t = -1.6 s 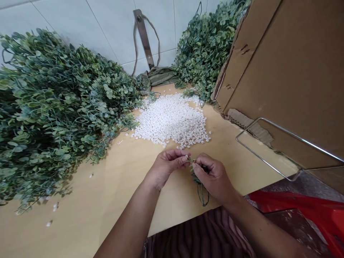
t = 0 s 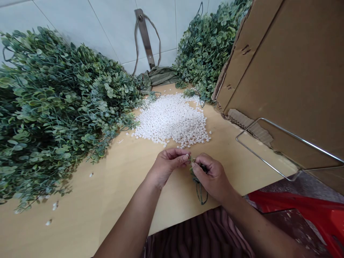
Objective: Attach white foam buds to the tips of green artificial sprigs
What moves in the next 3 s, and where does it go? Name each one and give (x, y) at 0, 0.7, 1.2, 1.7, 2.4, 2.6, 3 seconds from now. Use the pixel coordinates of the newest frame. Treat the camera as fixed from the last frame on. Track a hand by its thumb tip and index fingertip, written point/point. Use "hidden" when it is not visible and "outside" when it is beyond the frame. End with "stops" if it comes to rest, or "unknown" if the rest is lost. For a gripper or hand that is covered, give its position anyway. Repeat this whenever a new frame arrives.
green artificial sprig: (197, 177) (197, 178) (197, 180) (200, 184) (198, 182) (201, 182) (307, 225)
white foam bud: (188, 156) hidden hidden hidden hidden (194, 160) (313, 188)
left hand: (192, 157)/(188, 153) (195, 162)/(191, 159) (196, 167)/(190, 163) (197, 169)/(191, 166) (197, 166)/(192, 163) (197, 165)/(194, 159) (198, 163)/(193, 157)
right hand: (194, 164)/(198, 173) (194, 162)/(192, 169) (193, 166)/(193, 174) (193, 168)/(196, 177) (192, 164)/(196, 174) (197, 163)/(197, 171) (332, 205)/(289, 193)

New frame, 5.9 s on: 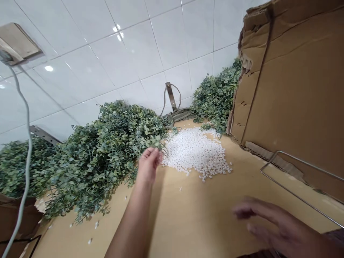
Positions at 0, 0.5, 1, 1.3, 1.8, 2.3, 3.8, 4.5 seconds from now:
green artificial sprig: (157, 145) (195, 171) (203, 173) (200, 184) (199, 185) (197, 189) stops
white foam bud: hidden hidden hidden (187, 171) (190, 173) (193, 176) hidden hidden
left hand: (161, 149)/(156, 151) (204, 178)/(198, 176) (204, 182)/(200, 183) (184, 175)/(188, 173) (187, 175)/(190, 176) (194, 175)/(194, 174) (196, 176)/(195, 174) (198, 179)/(196, 176)
right hand: (245, 221)/(234, 209) (200, 173)/(200, 171) (209, 162)/(208, 162) (207, 169)/(206, 179) (198, 178)/(200, 180) (197, 179)/(202, 188) (197, 180)/(196, 187) (199, 181)/(202, 188)

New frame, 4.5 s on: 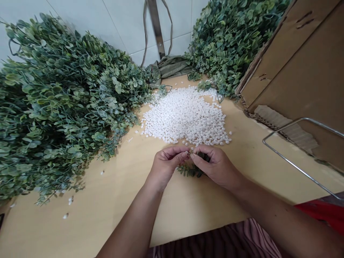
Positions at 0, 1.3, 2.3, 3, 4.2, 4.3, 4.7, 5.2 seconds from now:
green artificial sprig: (191, 168) (191, 170) (196, 161) (211, 162) (206, 162) stops
white foam bud: hidden hidden (188, 156) hidden (203, 146) (204, 146) (205, 146) (204, 148)
left hand: (192, 155)/(189, 150) (193, 154)/(190, 150) (190, 158)/(185, 159) (181, 152)/(181, 152) (190, 148)/(191, 146) (191, 149)/(192, 146) (196, 155)/(192, 151) (194, 154)/(190, 150)
right hand: (192, 156)/(194, 164) (190, 155)/(191, 161) (190, 162)/(189, 164) (203, 147)/(204, 150) (193, 154)/(195, 156) (194, 154)/(198, 156) stops

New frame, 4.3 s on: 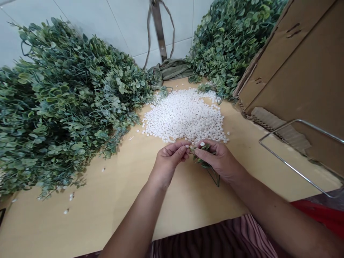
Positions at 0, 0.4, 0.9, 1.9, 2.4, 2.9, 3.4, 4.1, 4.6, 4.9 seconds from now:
green artificial sprig: (204, 159) (204, 158) (203, 158) (201, 160) (200, 161) (203, 162) (191, 182) (198, 175) (205, 181) (206, 180)
white foam bud: (202, 144) (204, 144) (202, 147) (199, 150) (202, 145) (210, 148) (199, 171) (209, 174) (207, 173) hidden
white foam bud: (187, 147) (189, 149) (188, 149) (190, 149) (191, 150) (199, 152) (213, 206) (218, 194) (227, 211) (225, 213)
left hand: (190, 147)/(191, 144) (194, 152)/(191, 149) (192, 151)/(189, 148) (193, 154)/(189, 152) (189, 150)/(186, 147) (193, 154)/(190, 152) (190, 158)/(189, 157) (176, 146)/(176, 146) (171, 143)/(175, 142) (180, 147)/(179, 145)
right hand: (193, 151)/(196, 154) (195, 151)/(197, 153) (194, 153)/(198, 155) (192, 156)/(195, 158) (191, 152)/(195, 152) (202, 151)/(199, 155) (188, 164)/(189, 154) (190, 156)/(193, 160) (187, 156)/(191, 163) (188, 157)/(190, 161)

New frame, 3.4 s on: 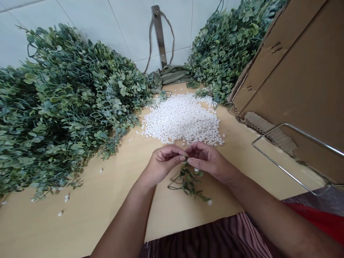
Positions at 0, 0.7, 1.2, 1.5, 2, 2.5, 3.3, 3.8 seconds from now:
green artificial sprig: (189, 181) (195, 174) (202, 179) (203, 179) (201, 181) (202, 180) (202, 181) (202, 184)
white foam bud: (196, 170) (206, 173) (204, 172) hidden hidden hidden hidden hidden
white foam bud: (210, 202) (214, 191) (222, 207) (221, 209) (213, 210) (211, 211) (209, 211) (214, 213)
left hand: (188, 158)/(187, 156) (175, 146)/(175, 147) (169, 144)/(174, 143) (179, 147)/(178, 146) (190, 154)/(188, 152) (188, 155)/(185, 152) stops
right hand: (186, 163)/(187, 155) (188, 156)/(191, 159) (185, 156)/(189, 163) (186, 156)/(188, 161) (189, 157)/(191, 163) (191, 157)/(196, 164) (191, 157)/(194, 164) (189, 158)/(190, 165)

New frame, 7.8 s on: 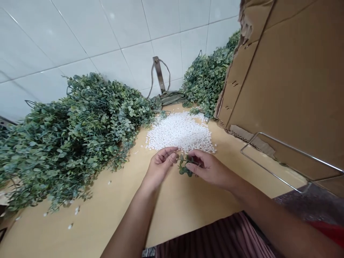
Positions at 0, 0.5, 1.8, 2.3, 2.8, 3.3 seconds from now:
green artificial sprig: (185, 164) (189, 151) (188, 159) (186, 158) (184, 154) (190, 156)
left hand: (180, 153)/(178, 149) (183, 158)/(179, 158) (198, 173)/(192, 171) (195, 166)/(193, 168) (190, 162)/(185, 165) (187, 166)/(187, 168)
right hand: (184, 164)/(185, 163) (192, 148)/(197, 149) (187, 158)/(191, 157) (189, 157)/(191, 152) (189, 159)/(192, 161) (200, 157)/(192, 156)

